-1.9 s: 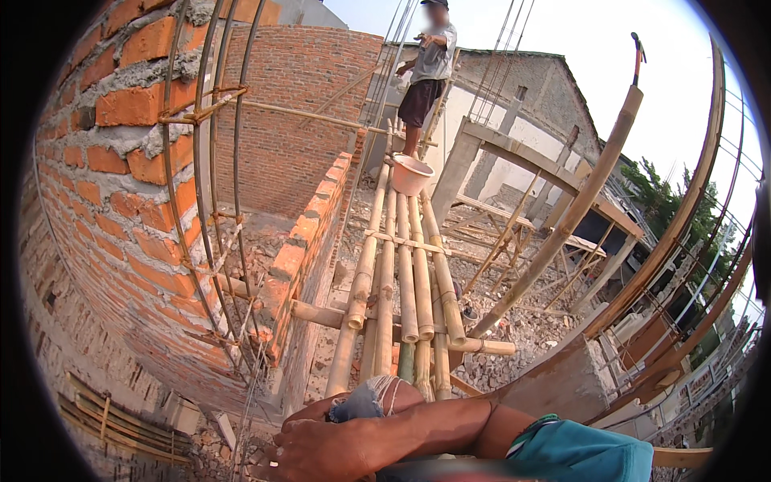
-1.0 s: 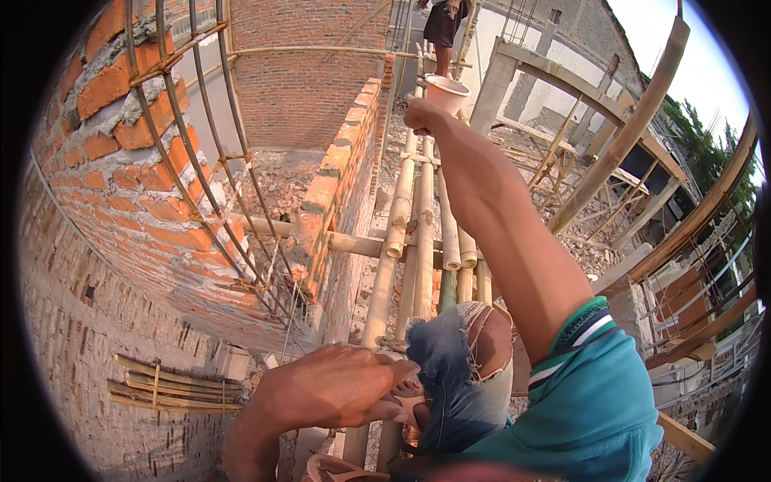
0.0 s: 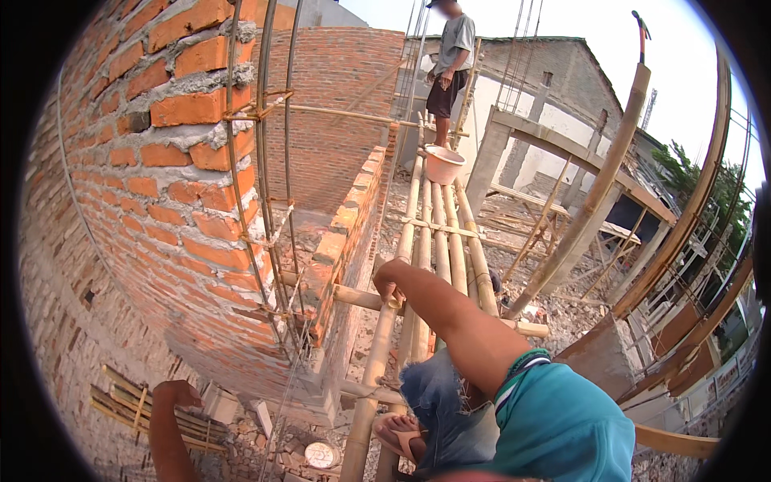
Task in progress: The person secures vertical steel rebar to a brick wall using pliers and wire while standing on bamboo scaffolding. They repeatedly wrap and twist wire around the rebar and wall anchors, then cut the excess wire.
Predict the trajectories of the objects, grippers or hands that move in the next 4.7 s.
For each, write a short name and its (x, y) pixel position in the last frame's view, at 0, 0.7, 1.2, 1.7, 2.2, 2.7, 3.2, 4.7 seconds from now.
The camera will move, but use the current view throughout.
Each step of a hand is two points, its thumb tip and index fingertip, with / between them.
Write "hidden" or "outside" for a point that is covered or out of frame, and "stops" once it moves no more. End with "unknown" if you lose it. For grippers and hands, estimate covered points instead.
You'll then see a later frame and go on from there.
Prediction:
right hand: (384, 302)/(390, 297) (346, 305)/(353, 297) (359, 261)/(363, 254) (415, 166)/(417, 158) (379, 252)/(384, 252) (362, 290)/(370, 285) (356, 294)/(365, 288) (353, 294)/(359, 287)

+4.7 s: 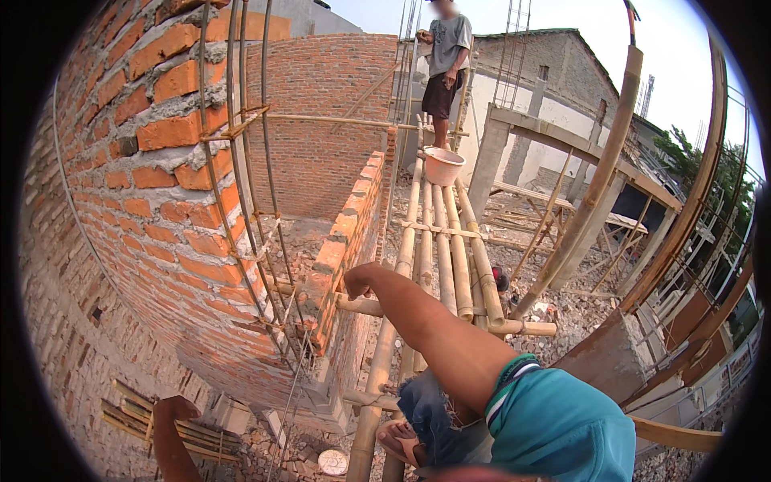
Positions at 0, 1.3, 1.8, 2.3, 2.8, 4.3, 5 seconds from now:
left hand: (196, 416)/(193, 415) (194, 422)/(196, 423) (191, 418)/(193, 419) (195, 420)/(198, 420) (197, 417)/(199, 418) (199, 417)/(200, 417) (294, 427)/(298, 415)
right hand: (353, 302)/(360, 295) (329, 320)/(302, 311) (325, 329)/(295, 320) (327, 335)/(297, 323) (330, 329)/(297, 323) (329, 324)/(298, 322) (345, 373)/(317, 378)

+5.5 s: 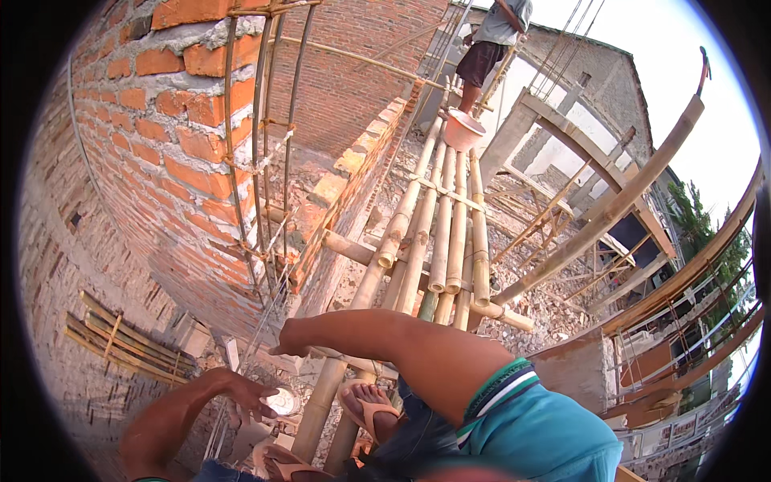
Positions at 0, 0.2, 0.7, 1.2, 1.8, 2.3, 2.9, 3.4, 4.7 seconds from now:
pliers with orange and gray handles: (372, 355) (372, 355) (372, 355) (372, 355) (382, 352) (298, 352) (275, 331) (273, 331) (280, 331)
left hand: (276, 418)/(272, 393) (278, 423)/(283, 403) (235, 329)/(243, 350) (235, 308)/(235, 310) (258, 314)/(257, 317) (265, 312)/(267, 318) (271, 310)/(274, 315) (271, 310)/(276, 316) (265, 312)/(268, 314)
right hand: (305, 353)/(270, 355) (302, 354)/(269, 353) (312, 353)/(296, 349) (382, 339)/(380, 326) (390, 374)/(397, 358) (303, 370)/(308, 376) (291, 340)/(282, 346) (288, 339)/(282, 349) (285, 353)/(299, 347)

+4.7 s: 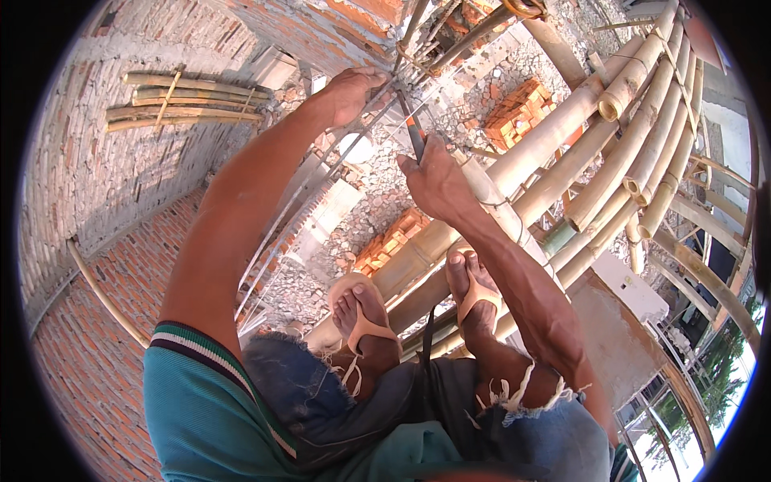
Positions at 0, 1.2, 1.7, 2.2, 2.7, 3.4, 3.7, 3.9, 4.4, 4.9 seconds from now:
pliers with orange and gray handles: (413, 128) (408, 124) (433, 128) (453, 125) (434, 134) (436, 132) (431, 137) (421, 138) (417, 131) (433, 131)
left hand: (390, 76)/(392, 79) (412, 92)/(411, 103) (427, 89)/(425, 100) (441, 74)/(452, 86) (452, 98)/(453, 111) (413, 82)/(441, 113) (406, 83)/(437, 110) (398, 85)/(432, 108) (391, 88)/(430, 108) (424, 85)/(441, 121)
right hand: (404, 158)/(428, 150) (419, 167)/(440, 126) (428, 171)/(436, 168) (435, 161)/(449, 160) (408, 150)/(399, 169) (427, 177)/(448, 179) (411, 182)/(421, 182) (421, 170)/(407, 183) (407, 166)/(406, 192) (432, 184)/(446, 190)

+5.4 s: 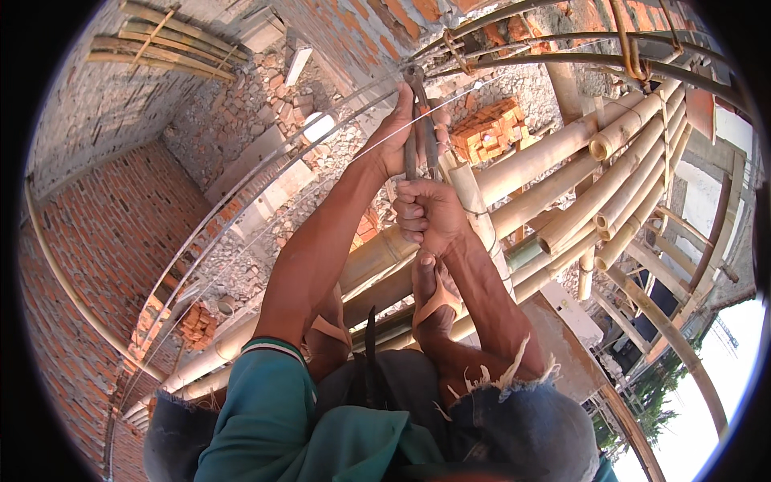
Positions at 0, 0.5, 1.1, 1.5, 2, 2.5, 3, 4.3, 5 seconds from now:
pliers with orange and gray handles: (420, 127) (410, 128) (424, 135) (410, 143) (413, 138) (415, 132) (499, 226) (492, 225) (499, 218)
left hand: (403, 79)/(438, 109) (387, 80)/(424, 100) (429, 89)/(431, 110) (422, 74)/(425, 102) (425, 83)/(431, 99) (411, 90)/(421, 116) (397, 74)/(383, 64) (382, 66)/(370, 62) (468, 199)/(466, 180)
right hand: (407, 180)/(409, 200) (393, 180)/(395, 198) (399, 178)/(425, 177) (401, 174)/(409, 180) (398, 173)/(417, 168) (404, 177)/(415, 175) (488, 260)/(500, 247) (490, 237)/(510, 224) (497, 242)/(507, 209)

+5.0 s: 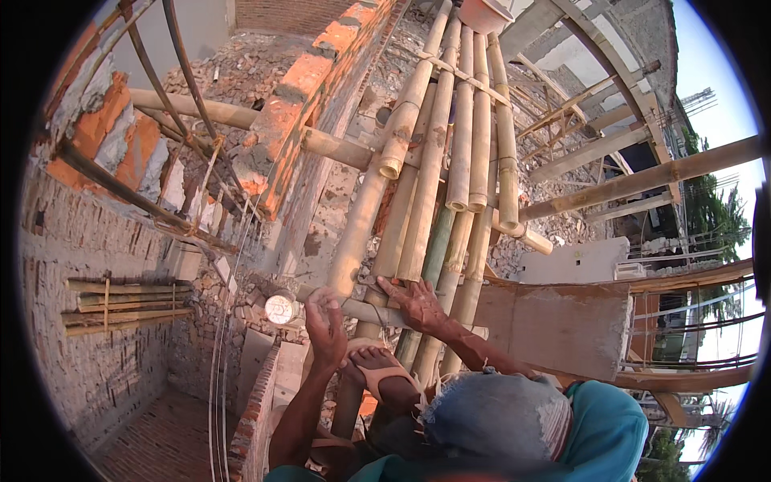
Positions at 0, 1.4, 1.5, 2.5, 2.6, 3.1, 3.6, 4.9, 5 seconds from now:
pliers with orange and gray handles: (384, 287) (326, 325) (330, 322) (317, 313) (318, 307) (284, 315) (266, 287) (259, 285) (258, 284)
left hand: (331, 303)/(324, 290) (225, 310)/(237, 308) (216, 308)/(229, 304) (263, 296)/(268, 297) (253, 302)/(268, 297) (237, 340)/(246, 337) (231, 287)/(225, 286) (238, 282)/(233, 284) (237, 281)/(232, 283)
right hand: (404, 302)/(380, 277) (331, 342)/(327, 336) (333, 347)/(329, 337) (323, 325)/(317, 313) (322, 317)/(315, 303) (277, 318)/(273, 309) (269, 298)/(263, 295) (259, 291)/(258, 298) (260, 292)/(259, 297)

